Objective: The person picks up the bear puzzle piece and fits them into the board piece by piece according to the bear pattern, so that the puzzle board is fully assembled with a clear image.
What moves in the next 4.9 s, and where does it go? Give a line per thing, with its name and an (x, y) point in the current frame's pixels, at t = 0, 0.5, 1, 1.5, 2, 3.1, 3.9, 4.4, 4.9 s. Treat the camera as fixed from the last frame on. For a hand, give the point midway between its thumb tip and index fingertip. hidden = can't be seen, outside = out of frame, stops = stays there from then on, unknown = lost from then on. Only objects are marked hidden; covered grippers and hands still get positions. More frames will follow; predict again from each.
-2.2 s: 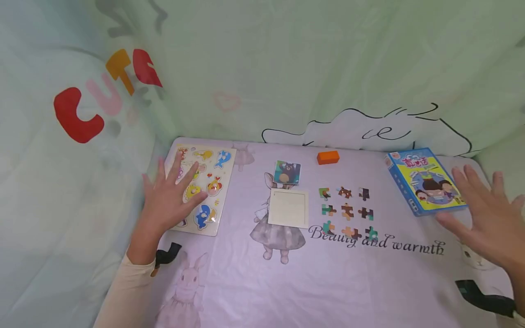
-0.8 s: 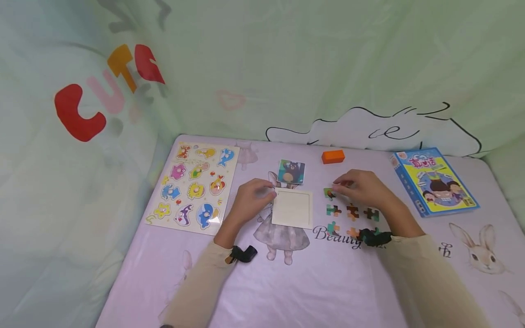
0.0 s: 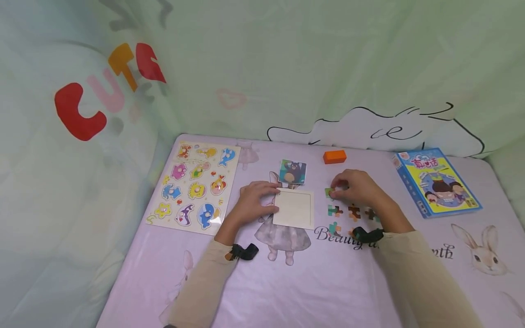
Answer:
green corner puzzle piece: (330, 193) (330, 193) (316, 194) (293, 197) (286, 196) stops
right hand: (342, 192) (343, 191) (329, 191) (308, 194) (302, 193) (300, 198) stops

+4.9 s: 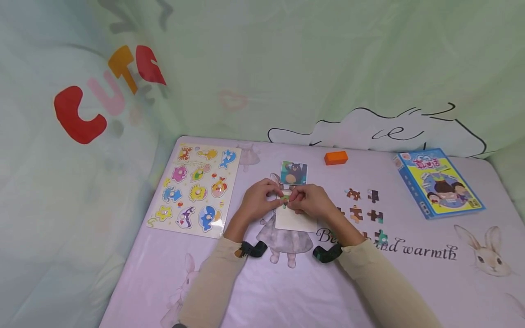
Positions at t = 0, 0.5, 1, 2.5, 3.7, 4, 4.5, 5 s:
brown bear-face puzzle piece: (353, 194) (353, 194) (353, 194) (352, 193) (346, 189) (333, 190) (323, 195) (312, 201)
right hand: (302, 204) (303, 203) (303, 203) (367, 194) (359, 190) (346, 188) (337, 192) (324, 197)

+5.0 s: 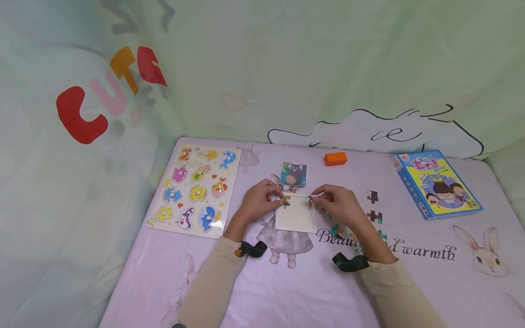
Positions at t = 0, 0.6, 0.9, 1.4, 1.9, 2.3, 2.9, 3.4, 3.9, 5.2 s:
brown bear-face puzzle piece: (312, 201) (296, 202) stops
right hand: (324, 198) (313, 200) stops

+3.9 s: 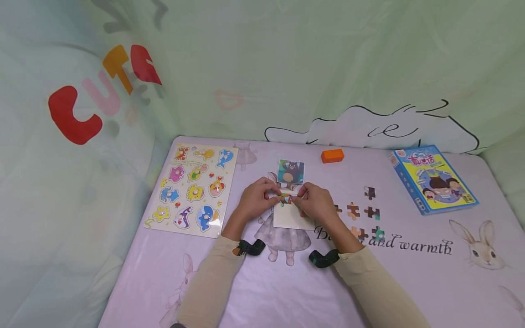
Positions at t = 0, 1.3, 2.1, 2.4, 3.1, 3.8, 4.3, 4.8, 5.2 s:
dark purple corner puzzle piece: (369, 192) (369, 192) (369, 192) (369, 192) (370, 192) (370, 193) (369, 192) (364, 190) (337, 190)
right hand: (307, 199) (308, 199) (308, 198) (314, 194) (354, 188) (387, 186) (383, 192) (378, 187) (351, 187)

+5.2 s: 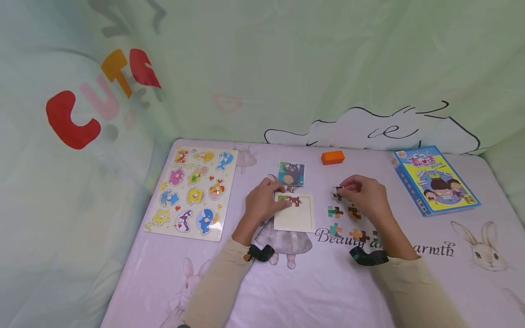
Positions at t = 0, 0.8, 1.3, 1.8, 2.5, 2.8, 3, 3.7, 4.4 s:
dark purple corner puzzle piece: (338, 192) (306, 202) stops
right hand: (352, 188) (320, 197) (319, 198) (319, 200) (319, 204) stops

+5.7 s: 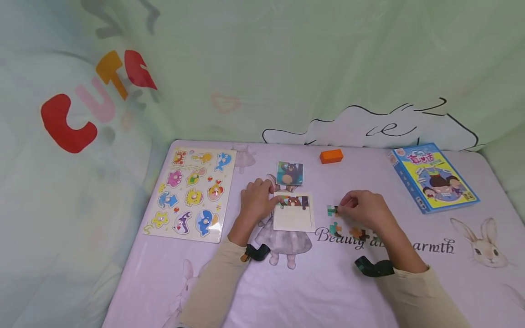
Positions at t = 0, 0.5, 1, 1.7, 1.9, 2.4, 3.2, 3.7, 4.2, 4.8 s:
teal green edge puzzle piece: (333, 210) (333, 210) (333, 210) (333, 210) (333, 210) (331, 205) (300, 208) (286, 211) stops
right hand: (350, 209) (346, 210) (346, 210) (347, 210) (348, 211) (344, 208) (316, 208) (303, 208) stops

